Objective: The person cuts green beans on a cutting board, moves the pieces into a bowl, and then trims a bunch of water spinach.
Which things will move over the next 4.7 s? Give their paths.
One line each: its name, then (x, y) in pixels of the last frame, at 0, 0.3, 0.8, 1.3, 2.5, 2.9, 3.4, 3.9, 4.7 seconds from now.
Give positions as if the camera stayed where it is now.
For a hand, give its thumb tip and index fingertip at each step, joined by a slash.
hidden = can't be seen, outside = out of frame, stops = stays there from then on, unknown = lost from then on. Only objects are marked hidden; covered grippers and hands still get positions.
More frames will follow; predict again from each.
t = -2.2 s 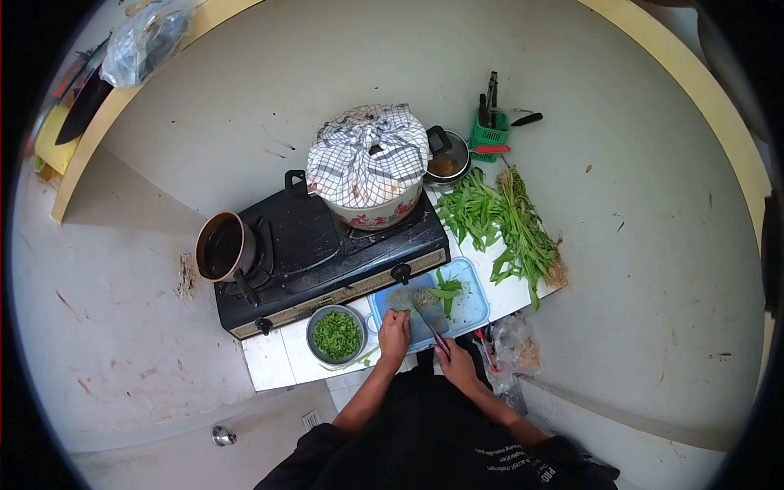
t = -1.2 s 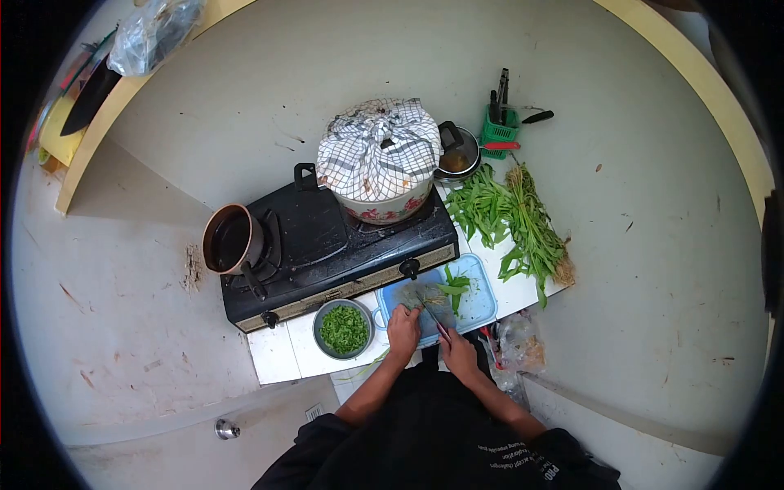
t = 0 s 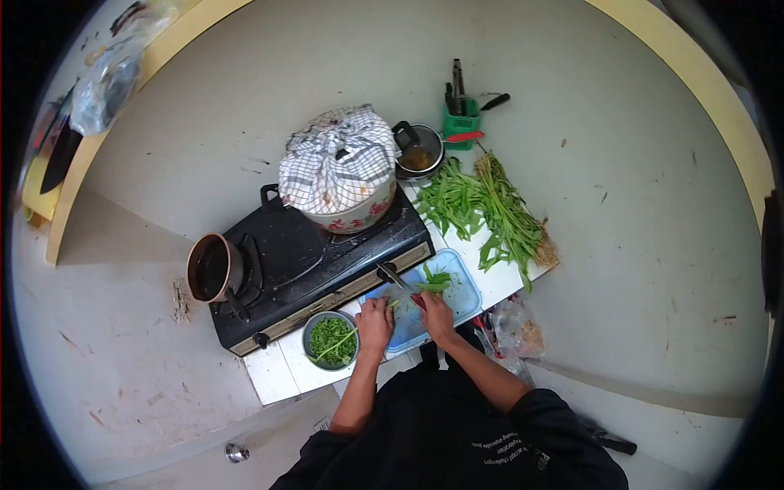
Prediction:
kitchen knife with red and black handle: (402, 284) (419, 292) (554, 322) (559, 318) (448, 320) (430, 324) (426, 323) (442, 324) (431, 331)
single water spinach stalk: (350, 336) (349, 334) (355, 330) (351, 333) (421, 299) (420, 300) (418, 302) (406, 312) (409, 310)
trimmed root end: (413, 301) (423, 306) (539, 332) (539, 328) hidden hidden hidden hidden hidden
left hand: (389, 311)/(386, 299) (390, 311)/(386, 300) (397, 304)/(395, 294) (387, 308)/(384, 298) (409, 309)/(408, 306) (409, 313)/(409, 309) (409, 313)/(407, 310) (404, 318)/(408, 310) (402, 330)/(397, 327)
right hand: (420, 307)/(422, 297) (425, 309)/(431, 304) (540, 336)/(545, 335) (545, 329)/(548, 334) (457, 333)/(464, 330) (436, 343)/(446, 341) (433, 342)/(443, 341) (444, 343)/(452, 344) (440, 351)/(449, 349)

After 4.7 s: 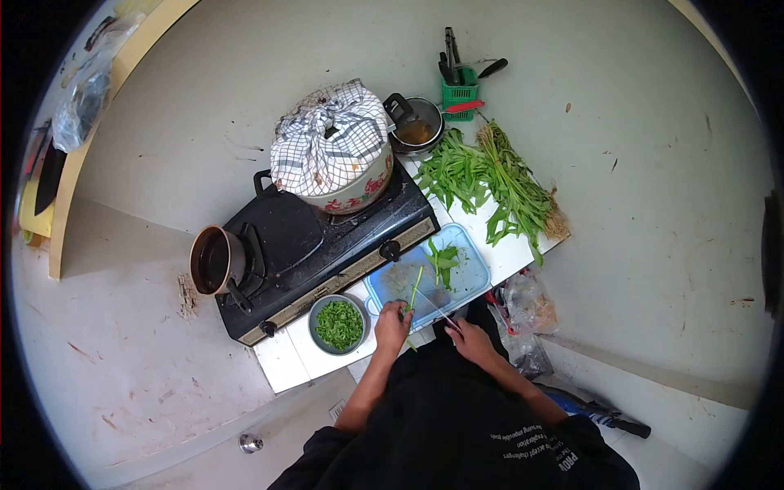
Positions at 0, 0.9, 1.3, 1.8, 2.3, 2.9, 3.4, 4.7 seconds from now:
kitchen knife with red and black handle: (439, 310) (423, 308) (431, 311) (446, 299) (445, 294) (401, 293) (385, 307) (379, 315)
left hand: (409, 310)/(403, 307) (406, 306)/(405, 304) (399, 284)/(395, 279) (420, 285)/(406, 271) (407, 288)/(400, 279) (414, 328)/(405, 305) (385, 341)/(386, 332) (383, 337)/(379, 345)
right hand: (448, 330)/(458, 328) (434, 328)/(444, 326) (442, 332)/(451, 332) (450, 324)/(457, 323) (449, 320)/(453, 317) (410, 323)/(411, 310) (406, 285)/(414, 269) (410, 288)/(406, 279)

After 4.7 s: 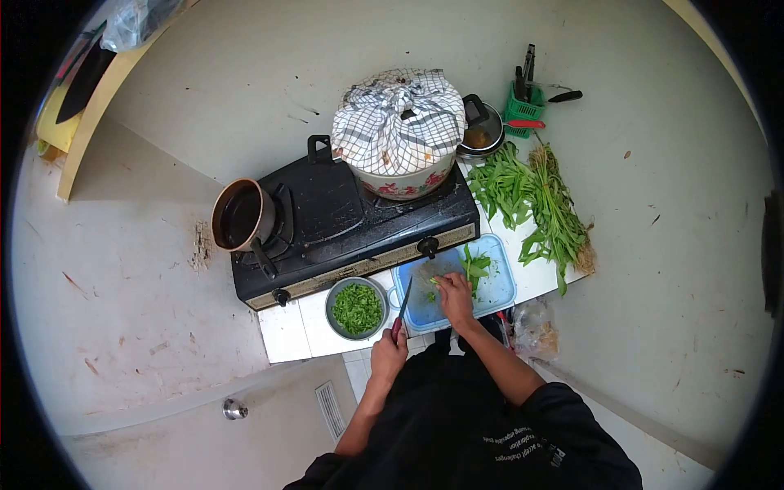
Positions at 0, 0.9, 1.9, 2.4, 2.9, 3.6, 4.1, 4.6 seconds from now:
kitchen knife with red and black handle: (403, 309) (421, 303) (425, 301) (427, 295) (428, 296) (426, 299) (429, 284) (429, 296)
left hand: (403, 331)/(395, 338) (419, 325)/(410, 329) (419, 322)/(411, 331) (422, 318)/(413, 323) (424, 318)/(415, 324) (423, 318)/(416, 323) (428, 306)/(419, 310) (425, 318)/(418, 322)

